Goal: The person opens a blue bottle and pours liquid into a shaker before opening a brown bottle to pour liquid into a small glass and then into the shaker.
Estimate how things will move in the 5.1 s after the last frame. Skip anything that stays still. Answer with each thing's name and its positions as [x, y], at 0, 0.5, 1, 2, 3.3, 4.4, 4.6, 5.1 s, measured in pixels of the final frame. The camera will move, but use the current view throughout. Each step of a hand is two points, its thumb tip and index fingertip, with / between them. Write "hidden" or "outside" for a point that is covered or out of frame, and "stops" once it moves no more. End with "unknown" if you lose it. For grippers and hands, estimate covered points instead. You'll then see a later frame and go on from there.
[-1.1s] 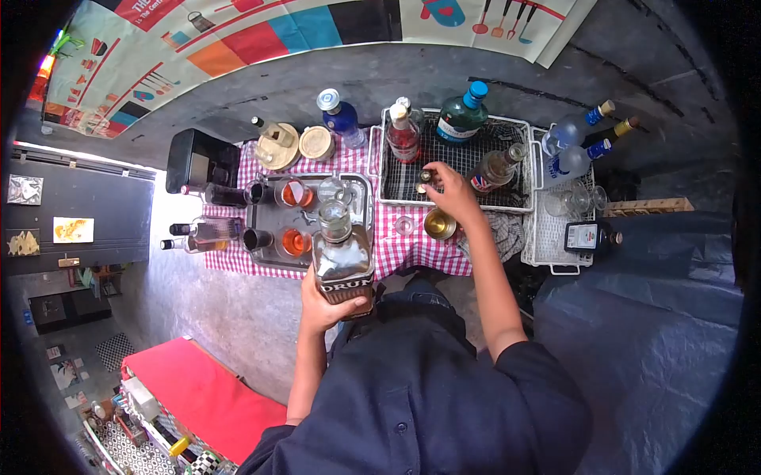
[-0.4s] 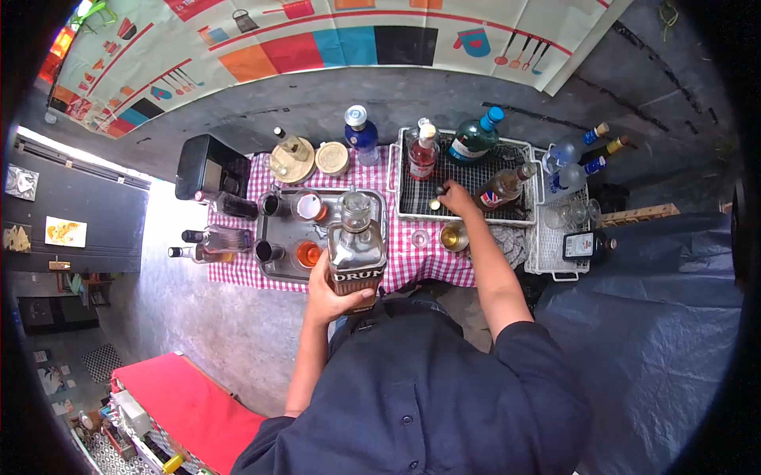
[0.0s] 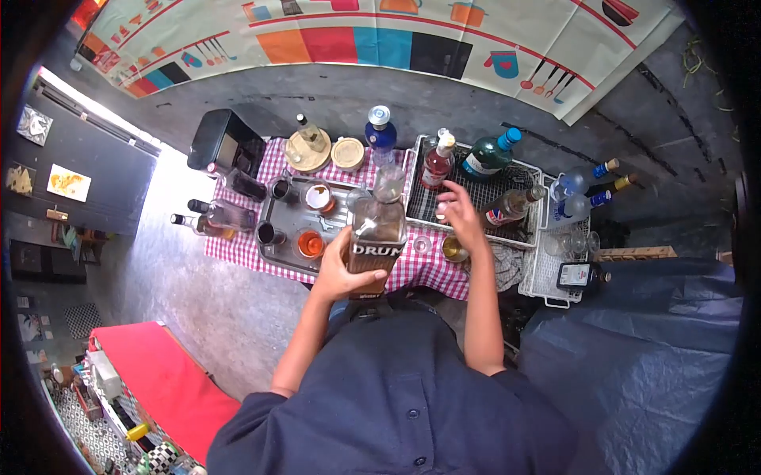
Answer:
square brown DRUM whisky bottle: [377, 241] [443, 226] [473, 231] [497, 261] [513, 285] [483, 247] [481, 244] [479, 242]
small clear shot glass: [422, 246] [422, 246] [422, 246] [422, 246] [424, 243] [401, 223] [393, 217] [392, 221]
left hand: [384, 274]/[369, 230] [447, 268]/[434, 225] [465, 270]/[441, 210] [440, 327]/[459, 272] [428, 250]/[419, 231] [410, 239]/[401, 207] [400, 233]/[392, 201] [396, 242]/[391, 205]
right hand: [437, 209]/[445, 184] [412, 287]/[428, 220] [448, 277]/[450, 234] [531, 303]/[488, 196] [504, 303]/[504, 269] [476, 277]/[476, 221] [473, 273]/[474, 218] [470, 274]/[470, 224]

